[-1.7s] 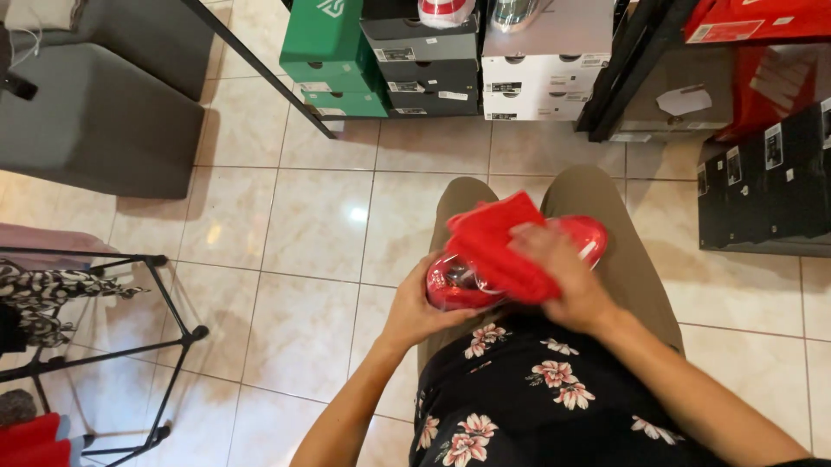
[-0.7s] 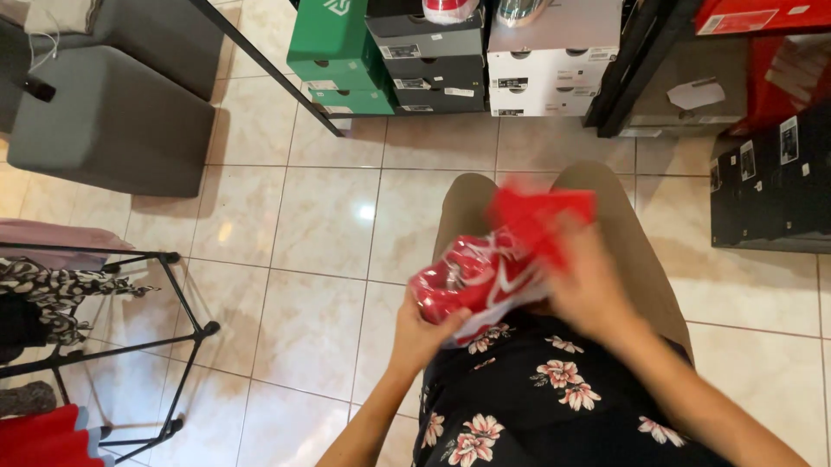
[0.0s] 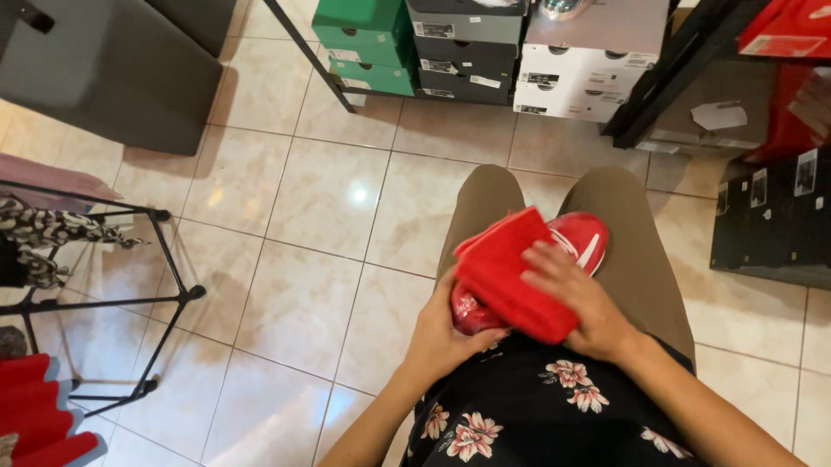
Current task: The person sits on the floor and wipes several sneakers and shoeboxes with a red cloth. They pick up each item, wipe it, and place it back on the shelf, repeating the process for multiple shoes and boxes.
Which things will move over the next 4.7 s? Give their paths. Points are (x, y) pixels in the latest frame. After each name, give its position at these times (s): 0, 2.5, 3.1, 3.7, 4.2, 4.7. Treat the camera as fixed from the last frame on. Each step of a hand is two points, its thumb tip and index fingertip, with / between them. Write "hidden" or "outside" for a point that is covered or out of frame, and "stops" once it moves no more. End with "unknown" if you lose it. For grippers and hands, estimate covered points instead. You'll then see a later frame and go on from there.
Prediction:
red cloth: (514, 275) hidden (479, 269) (546, 210) (493, 205) (493, 221)
red sneaker with white swoosh: (532, 270) outside stops
white sneaker with red trim: hidden outside (474, 290) (478, 274) (458, 238) (465, 247)
left hand: (503, 336)/(467, 267) (497, 1)/(454, 1) (447, 344)/(423, 273) (455, 321)/(427, 270) (416, 240)/(440, 263) (449, 307)/(416, 236)

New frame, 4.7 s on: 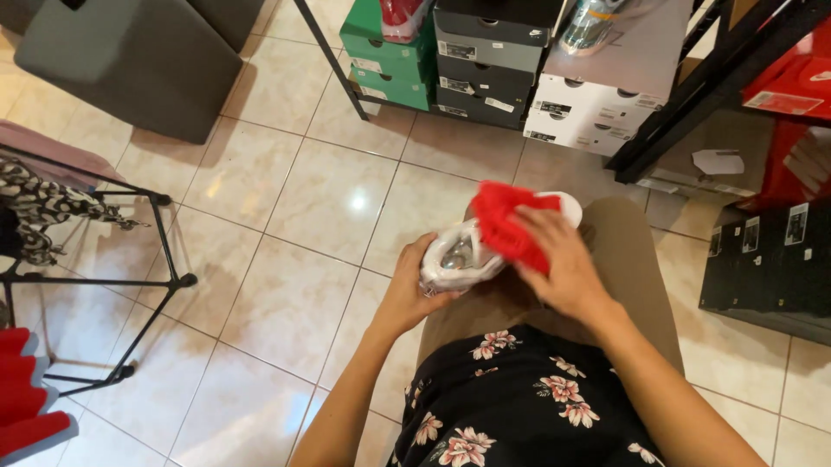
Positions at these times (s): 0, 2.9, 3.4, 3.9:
red cloth: (512, 224) hidden hidden (571, 175)
red sneaker with white swoosh: (404, 17) outside outside outside
white sneaker with red trim: (488, 244) outside outside outside
left hand: (465, 302)/(436, 233) outside outside (387, 61)/(364, 55)

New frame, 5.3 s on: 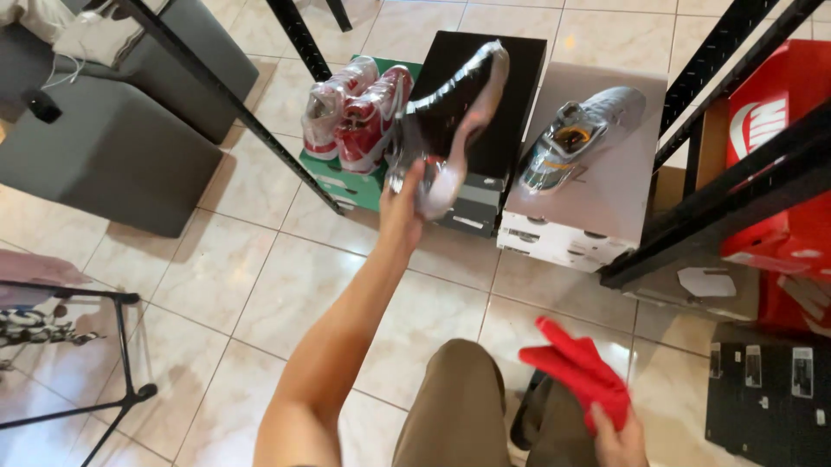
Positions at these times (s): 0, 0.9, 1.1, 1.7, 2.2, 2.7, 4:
red cloth: (582, 371) (467, 431) (434, 440) (631, 440) (540, 430) (541, 436) (517, 466)
black sneaker with white sole: (449, 127) outside (413, 462) outside outside outside outside
left hand: (419, 164)/(413, 162) outside/(393, 444) (367, 438)/(409, 438) outside/(396, 452) outside outside outside
right hand: (597, 404)/(599, 386) outside/(485, 427) outside/(450, 447) (628, 456)/(633, 442) outside/(550, 429) outside/(548, 439) outside/(537, 460)

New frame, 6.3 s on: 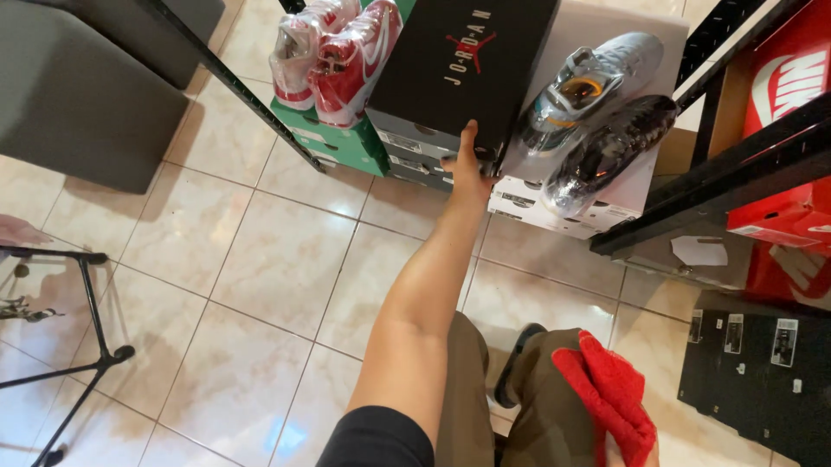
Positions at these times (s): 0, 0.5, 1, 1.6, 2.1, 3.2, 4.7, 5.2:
red cloth: hidden hidden hidden (573, 449) (454, 416) outside outside outside
black Air Jordan shoebox with red logo: (461, 71) (403, 154) outside outside outside outside outside outside
left hand: (473, 120)/(443, 160) (386, 231)/(403, 230) outside outside outside (340, 424)/(326, 306) (322, 417)/(354, 313) outside

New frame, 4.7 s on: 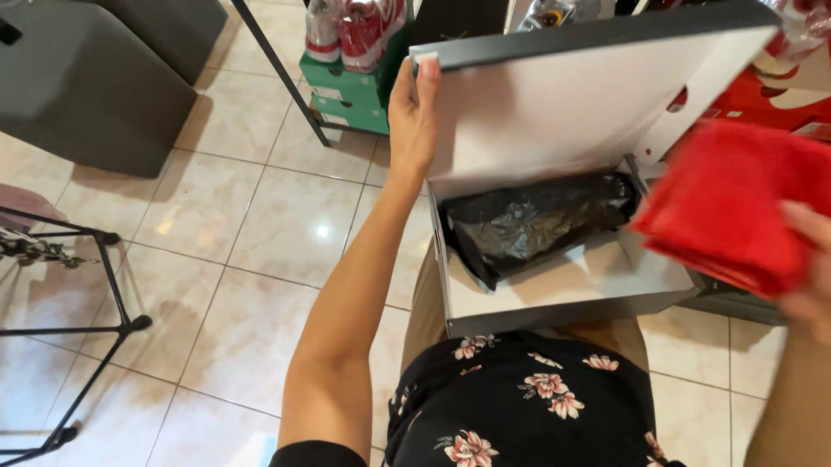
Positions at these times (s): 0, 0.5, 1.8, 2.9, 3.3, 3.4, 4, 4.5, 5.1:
red cloth: (734, 208) (678, 213) (532, 190) (593, 159) (628, 212) (641, 216) (501, 186) (772, 207) (727, 218)
black Air Jordan shoebox with red logo: (558, 227) (553, 243) (556, 241) (555, 234) (553, 239) (549, 241) (587, 289) (597, 250) (603, 186)
left hand: (429, 70)/(432, 54) (466, 332)/(472, 291) (456, 270)/(416, 232) (443, 238)/(430, 220) (450, 246)/(450, 239) (451, 236)/(462, 237) (473, 319)/(431, 239) (453, 268)/(466, 254) (485, 240)/(467, 220)
right hand: (716, 200)/(724, 183) (652, 227)/(660, 198) (510, 240)/(516, 189) (549, 203)/(562, 157) (597, 262)/(602, 213) (606, 264)/(620, 211) (509, 207)/(498, 182) (775, 205)/(755, 202) (652, 219)/(633, 211)

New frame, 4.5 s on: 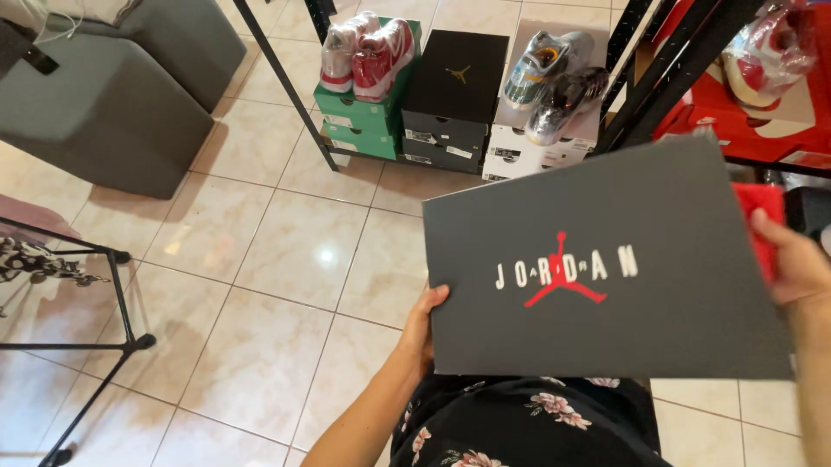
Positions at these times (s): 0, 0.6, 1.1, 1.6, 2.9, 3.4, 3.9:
red cloth: (761, 223) (715, 235) (665, 247) (625, 241) (523, 248) (529, 206) (651, 144)
black Air Jordan shoebox with red logo: (591, 270) (592, 208) (558, 187) (523, 171) (511, 252) (517, 254) (495, 235)
left hand: (449, 290)/(461, 277) (478, 263)/(461, 244) (476, 260)/(461, 250) (472, 237)/(481, 232) (436, 285)/(428, 270) (443, 286)/(436, 290) (413, 299)/(421, 298)
right hand: (764, 221)/(744, 219) (644, 238)/(626, 231) (671, 214)/(645, 199) (608, 267)/(648, 236) (493, 288)/(502, 244) (492, 240)/(505, 199) (672, 170)/(657, 166)

